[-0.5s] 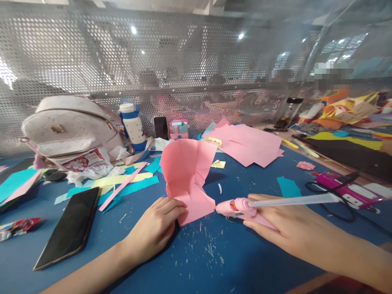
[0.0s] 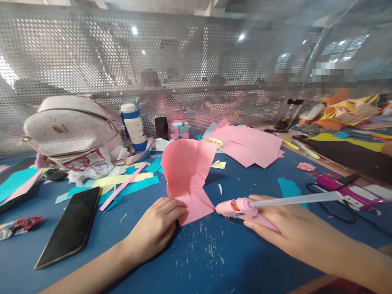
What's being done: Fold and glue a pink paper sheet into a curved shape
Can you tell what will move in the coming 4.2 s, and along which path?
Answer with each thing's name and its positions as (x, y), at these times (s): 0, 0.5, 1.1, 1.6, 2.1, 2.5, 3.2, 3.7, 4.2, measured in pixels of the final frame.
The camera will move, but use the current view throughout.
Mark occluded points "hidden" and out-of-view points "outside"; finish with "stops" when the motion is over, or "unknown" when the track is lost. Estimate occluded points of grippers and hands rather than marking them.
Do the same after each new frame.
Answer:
pink hot glue gun: hidden (237, 211) (235, 207) (249, 203) (260, 161) (258, 166) stops

